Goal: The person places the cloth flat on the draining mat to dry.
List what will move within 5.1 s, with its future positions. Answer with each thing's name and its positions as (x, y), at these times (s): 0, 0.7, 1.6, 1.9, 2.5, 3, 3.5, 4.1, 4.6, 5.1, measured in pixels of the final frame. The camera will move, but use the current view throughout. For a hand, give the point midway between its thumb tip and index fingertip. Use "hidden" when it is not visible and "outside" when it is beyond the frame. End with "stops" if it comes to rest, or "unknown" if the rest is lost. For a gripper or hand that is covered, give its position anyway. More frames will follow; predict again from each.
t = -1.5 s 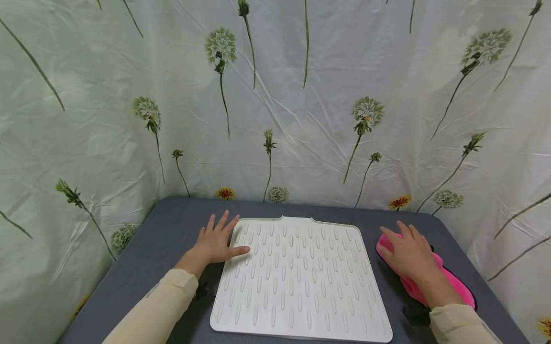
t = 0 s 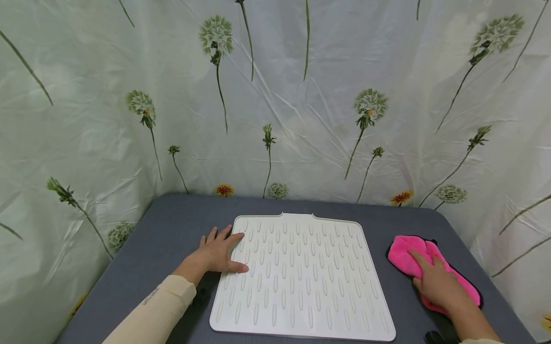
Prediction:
pink cloth with black trim: (430, 271) (413, 256) (398, 236) (385, 231) (340, 232) (321, 235) (297, 242) (298, 257) (299, 261) (301, 262)
right hand: (413, 266) (408, 258) (397, 245) (385, 243) (341, 245) (320, 247) (296, 253) (285, 267) (276, 271) (276, 271)

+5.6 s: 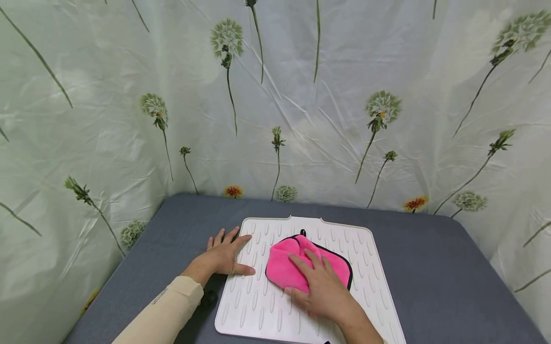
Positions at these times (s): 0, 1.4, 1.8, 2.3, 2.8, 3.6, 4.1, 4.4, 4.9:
right hand: (285, 273) (345, 266) (343, 267) (340, 260) (333, 258) (342, 256) (356, 258) (363, 262) (376, 273)

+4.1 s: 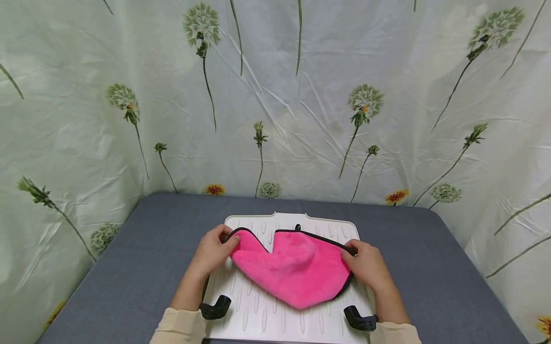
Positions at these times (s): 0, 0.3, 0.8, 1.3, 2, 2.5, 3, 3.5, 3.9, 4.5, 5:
left hand: (233, 240) (226, 238) (220, 235) (220, 236) (241, 239) (248, 245) (238, 240) (232, 235) (228, 234) (240, 237) (232, 248)
right hand: (341, 254) (348, 258) (361, 269) (365, 287) (313, 246) (306, 250) (319, 248) (333, 249) (338, 263) (324, 240) (323, 242)

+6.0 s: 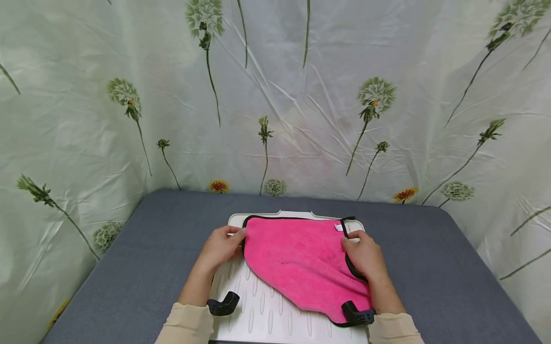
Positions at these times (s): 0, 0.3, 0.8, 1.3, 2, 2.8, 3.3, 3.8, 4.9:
left hand: (242, 234) (247, 254) (246, 269) (249, 253) (252, 242) (252, 238) (241, 249) (237, 288) (244, 266)
right hand: (345, 239) (346, 259) (353, 277) (353, 276) (352, 276) (352, 277) (359, 283) (358, 285) (358, 276)

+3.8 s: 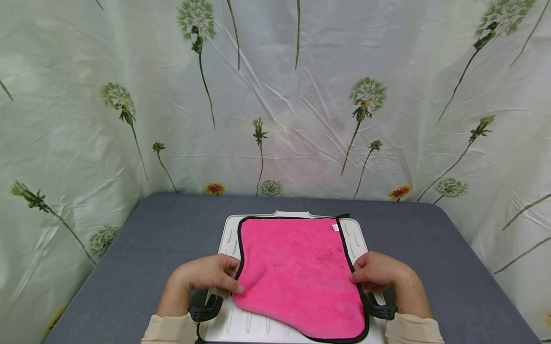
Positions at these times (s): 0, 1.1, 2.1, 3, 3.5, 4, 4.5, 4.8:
left hand: (233, 288) (240, 266) (240, 254) (236, 225) (238, 230) (236, 223) (238, 240) (238, 258)
right hand: (354, 283) (354, 274) (343, 260) (338, 223) (334, 222) (337, 216) (339, 239) (342, 258)

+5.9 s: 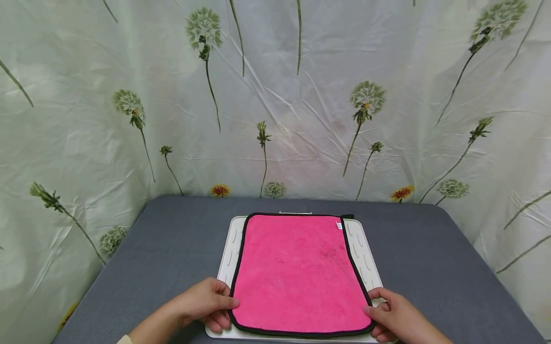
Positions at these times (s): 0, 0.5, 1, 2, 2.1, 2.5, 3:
left hand: (231, 310) (230, 313) (224, 311) (243, 288) (250, 288) (244, 297) (241, 298)
right hand: (362, 309) (362, 311) (368, 318) (342, 301) (338, 301) (348, 309) (352, 308)

